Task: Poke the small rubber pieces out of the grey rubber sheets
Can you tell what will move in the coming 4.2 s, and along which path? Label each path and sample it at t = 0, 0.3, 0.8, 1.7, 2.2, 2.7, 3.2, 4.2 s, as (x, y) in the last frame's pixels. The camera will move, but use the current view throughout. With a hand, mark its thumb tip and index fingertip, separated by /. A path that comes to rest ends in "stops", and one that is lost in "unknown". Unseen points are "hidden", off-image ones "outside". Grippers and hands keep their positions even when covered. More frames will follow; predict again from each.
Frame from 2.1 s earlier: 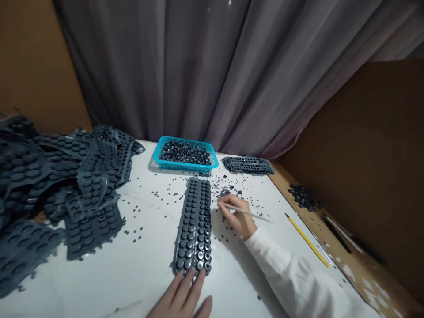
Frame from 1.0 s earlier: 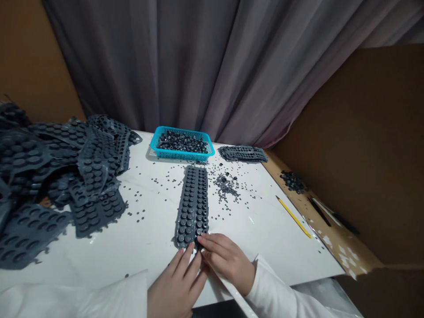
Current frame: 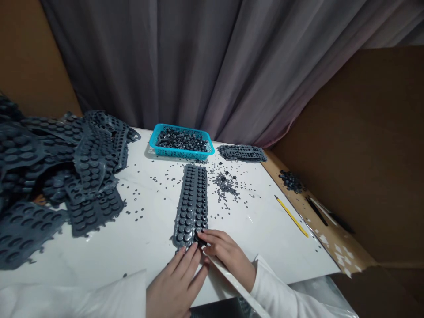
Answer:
thin white poking stick: (235, 284) (238, 290) (240, 270) (241, 269) (236, 261) (236, 259) (237, 245) (233, 242)
left hand: (198, 306)/(207, 266) (194, 306)/(206, 264) (198, 309)/(208, 266) (197, 307)/(208, 265) (192, 300)/(207, 266) (193, 301)/(208, 265) (193, 289)/(207, 265) (197, 287)/(207, 264)
right hand: (205, 257)/(204, 255) (205, 246)/(203, 247) (207, 248)/(206, 246) (206, 243)/(206, 242) (213, 224)/(208, 224) (206, 235)/(205, 235) (210, 223)/(206, 222) (206, 222)/(203, 221)

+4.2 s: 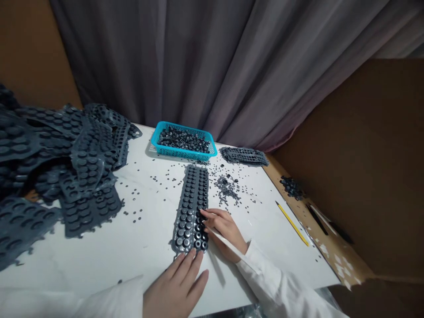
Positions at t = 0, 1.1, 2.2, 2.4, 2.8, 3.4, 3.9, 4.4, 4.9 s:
thin white poking stick: (235, 250) (226, 229) (229, 228) (229, 229) (225, 223) (228, 225) (223, 231) (228, 225) (225, 232)
left hand: (195, 296)/(207, 271) (198, 287)/(206, 270) (196, 285)/(206, 270) (195, 285)/(206, 270) (196, 286)/(206, 272) (198, 284)/(206, 270) (198, 284)/(205, 269) (197, 285)/(206, 270) (197, 295)/(207, 272)
right hand: (207, 227)/(204, 226) (211, 204)/(207, 202) (206, 212)/(204, 212) (206, 212)/(203, 212) (211, 199)/(207, 196) (206, 207)/(203, 207) (203, 208)/(203, 208) (205, 206)/(202, 205) (205, 204)/(203, 205)

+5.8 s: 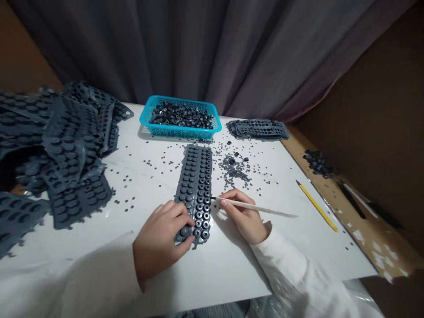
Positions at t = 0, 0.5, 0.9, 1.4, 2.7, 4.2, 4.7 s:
thin white poking stick: (255, 208) (259, 225) (258, 226) (254, 226) (250, 221) (252, 222) (253, 227)
left hand: (190, 230)/(194, 227) (187, 230)/(192, 228) (191, 225)/(196, 222) (195, 223)/(197, 222) (197, 217)/(196, 221) stops
right hand: (221, 200)/(221, 202) (217, 220)/(216, 220) (215, 218)/(215, 220) (213, 223)/(212, 226) (216, 220)/(214, 220) stops

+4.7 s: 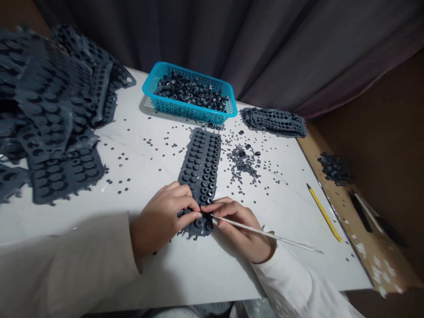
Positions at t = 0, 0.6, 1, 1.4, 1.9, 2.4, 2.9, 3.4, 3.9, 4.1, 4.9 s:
thin white poking stick: (266, 234) (264, 211) (266, 222) (264, 216) (264, 219) (263, 224) (264, 232) (263, 237) (263, 241) (264, 234) (265, 220)
left hand: (200, 211)/(197, 215) (195, 207)/(199, 204) (200, 205)/(200, 205) (201, 202)/(199, 205) (200, 201)/(197, 205) (200, 201)/(198, 206) (200, 202)/(198, 205) (200, 202)/(198, 206) (200, 202)/(198, 206) (200, 202)/(199, 206) (200, 199)/(202, 198)
right hand: (220, 222)/(217, 220) (222, 204)/(220, 204) (219, 214)/(216, 214) (221, 212)/(218, 210) (220, 210)/(217, 210) (218, 211)/(216, 212) (218, 214)/(214, 214) (218, 215)/(214, 214) (219, 212)/(213, 213) (220, 208)/(216, 209) (220, 207)/(217, 206)

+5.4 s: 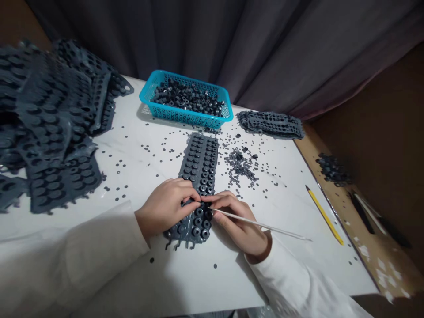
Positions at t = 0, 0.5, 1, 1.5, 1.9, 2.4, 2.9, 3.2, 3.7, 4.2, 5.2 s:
thin white poking stick: (260, 224) (258, 229) (259, 230) (258, 229) (260, 208) (259, 212) (259, 210) (258, 210) (256, 224) (256, 227) (258, 221)
left hand: (198, 201)/(197, 204) (199, 200)/(198, 203) (200, 200)/(198, 203) (200, 200)/(198, 203) (195, 199)/(198, 195) stops
right hand: (215, 213)/(213, 213) (215, 212)/(212, 213) (215, 212)/(211, 213) (217, 205)/(214, 206) (219, 199)/(217, 199) (216, 203)/(213, 202) (217, 202)/(214, 202) (216, 204)/(213, 203) (215, 206)/(210, 206) (215, 208)/(210, 207) (215, 205)/(211, 203)

